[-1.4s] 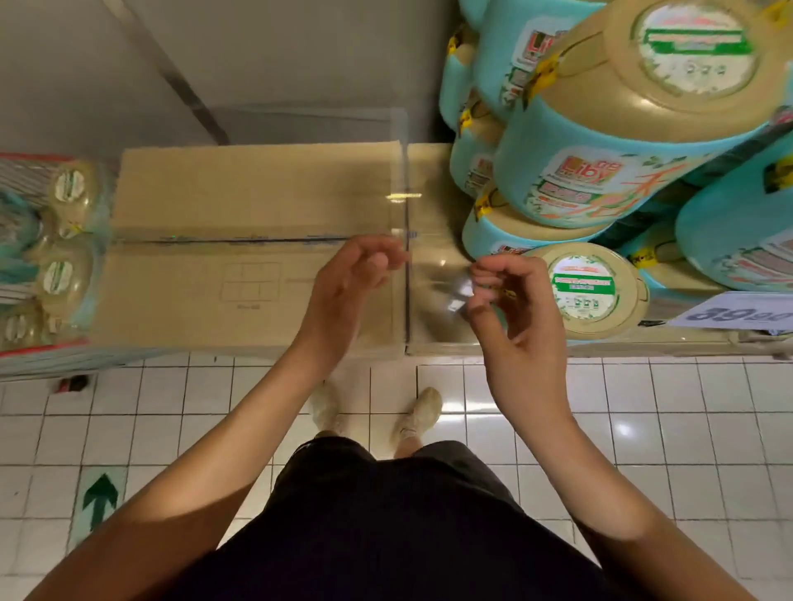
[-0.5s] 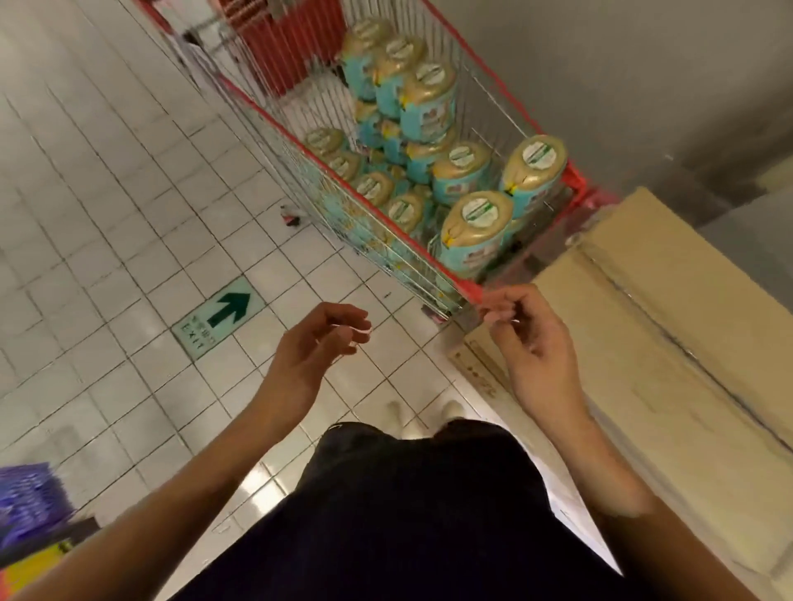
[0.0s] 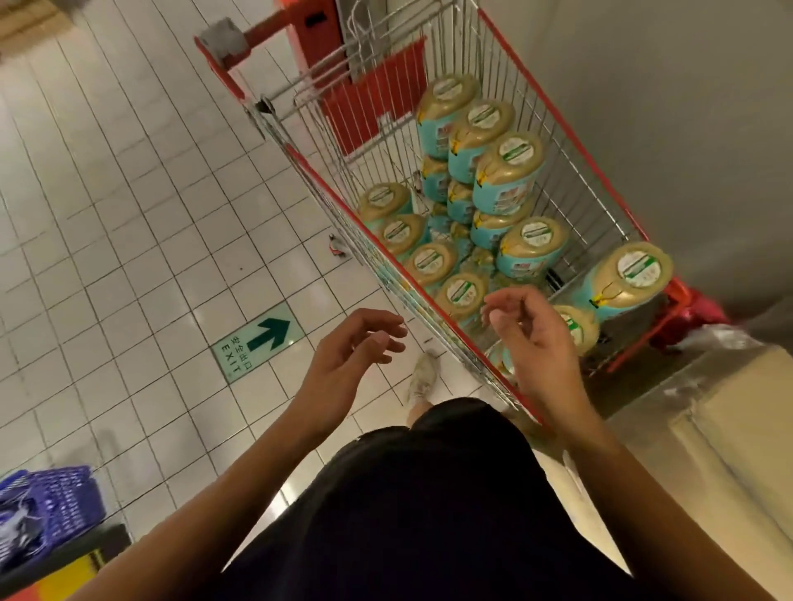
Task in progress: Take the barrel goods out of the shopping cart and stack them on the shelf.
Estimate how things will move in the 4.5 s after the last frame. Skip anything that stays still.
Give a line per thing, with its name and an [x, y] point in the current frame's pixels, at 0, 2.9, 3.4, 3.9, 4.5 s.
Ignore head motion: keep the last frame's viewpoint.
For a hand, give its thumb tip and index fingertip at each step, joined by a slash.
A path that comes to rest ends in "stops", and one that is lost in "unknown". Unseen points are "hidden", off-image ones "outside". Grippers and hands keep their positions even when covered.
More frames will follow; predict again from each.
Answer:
teal detergent tub with gold lid: [508, 171] hidden outside outside outside

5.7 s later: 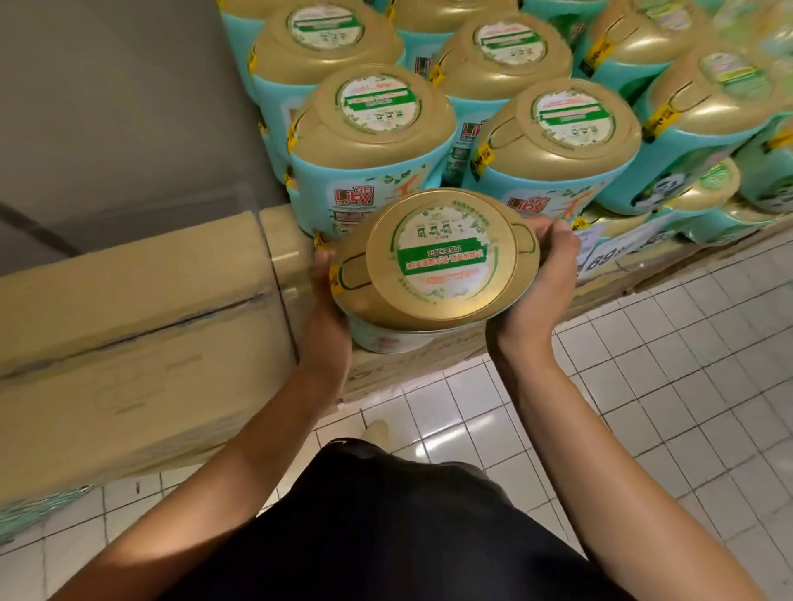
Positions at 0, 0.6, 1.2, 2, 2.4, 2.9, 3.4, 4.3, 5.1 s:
teal detergent tub with gold lid: [434, 269] [427, 227] [423, 228] [423, 234] [423, 234] [423, 234] hidden hidden hidden
left hand: [325, 254]/[357, 243] [321, 245]/[352, 209] [327, 275]/[358, 263] [415, 338]/[370, 294] [412, 349]/[338, 309] outside outside outside outside
right hand: [555, 227]/[506, 234] [524, 247]/[527, 235] [466, 274]/[467, 249] [490, 357]/[496, 326] [456, 356]/[460, 316] [409, 547]/[396, 538] outside outside outside

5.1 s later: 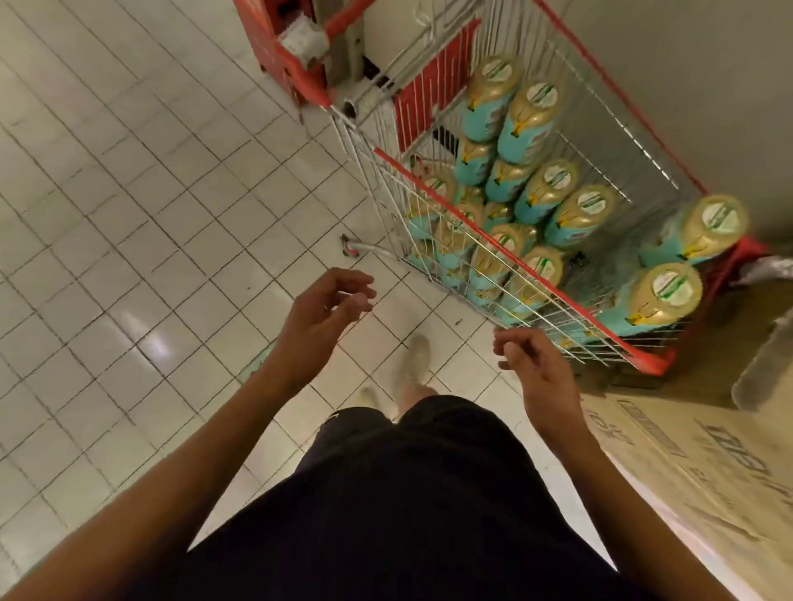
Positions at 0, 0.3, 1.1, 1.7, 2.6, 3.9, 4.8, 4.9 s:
teal detergent tub with gold lid: [529, 119] [529, 119] [529, 119] [529, 120] [527, 125] [736, 572] outside outside
left hand: [362, 294]/[371, 284] [428, 209]/[434, 207] [501, 111]/[506, 116] [505, 123]/[511, 139] [499, 108]/[507, 137] [746, 498]/[722, 521] outside outside
right hand: [507, 348]/[497, 341] [537, 243]/[526, 239] [573, 56]/[566, 59] [552, 78]/[542, 82] [587, 102]/[564, 114] outside outside outside

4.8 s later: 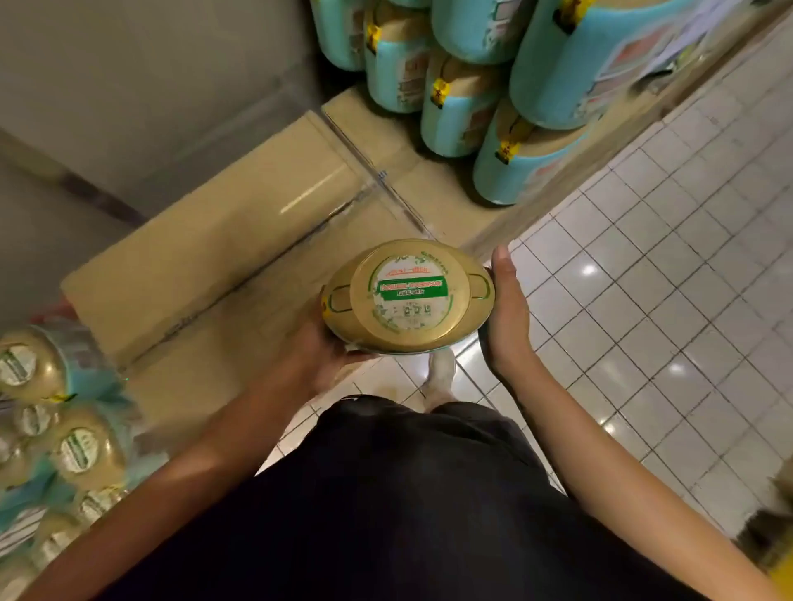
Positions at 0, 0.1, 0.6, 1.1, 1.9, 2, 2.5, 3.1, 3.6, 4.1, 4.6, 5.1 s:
teal detergent tub with gold lid: [408, 297] [405, 275] [381, 189] [338, 137] [280, 60] [278, 57] [270, 54] [268, 66] stops
left hand: [338, 294]/[369, 294] [342, 278]/[370, 274] [331, 219]/[349, 206] [276, 167]/[306, 167] [212, 71]/[254, 102] [209, 68]/[253, 100] [203, 63]/[239, 92] [211, 104]/[238, 119] [235, 275]/[257, 264] outside/[305, 594] outside outside
right hand: [498, 247]/[457, 289] [486, 210]/[457, 257] [437, 123]/[405, 144] [356, 158]/[367, 133] [285, 78]/[306, 61] [284, 76]/[302, 59] [290, 88]/[305, 56] [335, 134]/[337, 97] [391, 235]/[379, 209] [394, 427]/[369, 426] outside outside

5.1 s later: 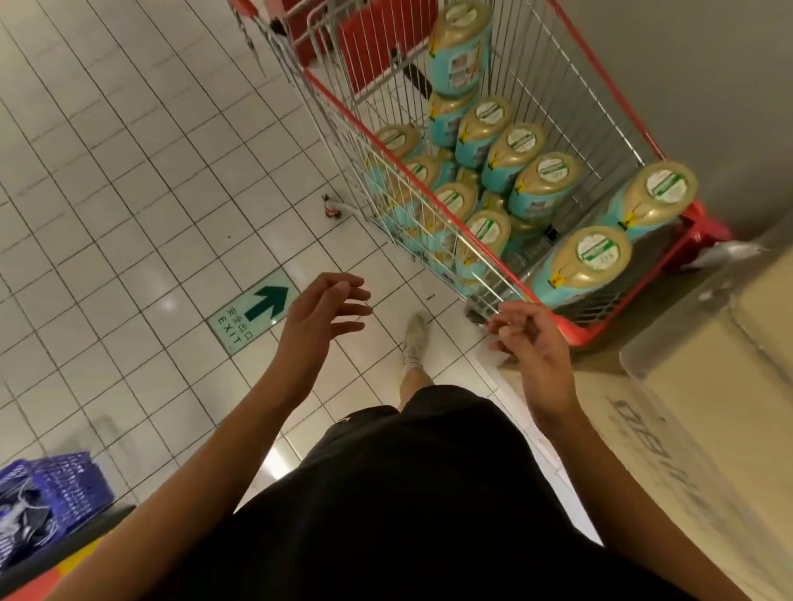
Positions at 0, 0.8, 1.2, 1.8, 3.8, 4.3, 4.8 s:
teal detergent tub with gold lid: [458, 47] [458, 47] [458, 47] [457, 53] outside outside outside
left hand: [339, 286]/[361, 284] [405, 67]/[419, 76] [438, 67]/[441, 73] [425, 64]/[439, 73] outside/[783, 531] outside outside
right hand: [497, 329]/[499, 310] [481, 22]/[474, 28] outside [492, 18]/[472, 21] outside outside outside

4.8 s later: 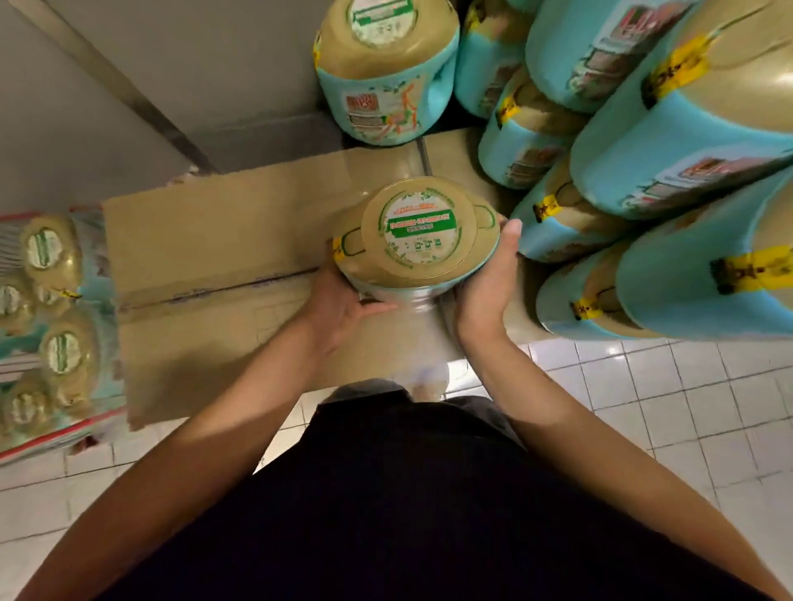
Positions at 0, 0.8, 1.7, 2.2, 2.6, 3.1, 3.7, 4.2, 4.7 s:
teal detergent tub with gold lid: [418, 239] [432, 135] [303, 253] hidden hidden hidden hidden hidden hidden
teal detergent tub with gold lid: [77, 357] [77, 357] [77, 357] [77, 357] [77, 357] [75, 356] [119, 343] [37, 345] outside
left hand: [354, 250]/[375, 244] [359, 185]/[370, 182] [112, 471]/[143, 448] outside outside [46, 393]/[71, 388] [86, 379]/[95, 368] outside/[65, 363] outside
right hand: [504, 221]/[461, 217] [442, 201]/[458, 169] [238, 400]/[223, 393] [1, 479]/outside [1, 362]/outside [44, 316]/[62, 321] [98, 297]/[120, 309] outside outside

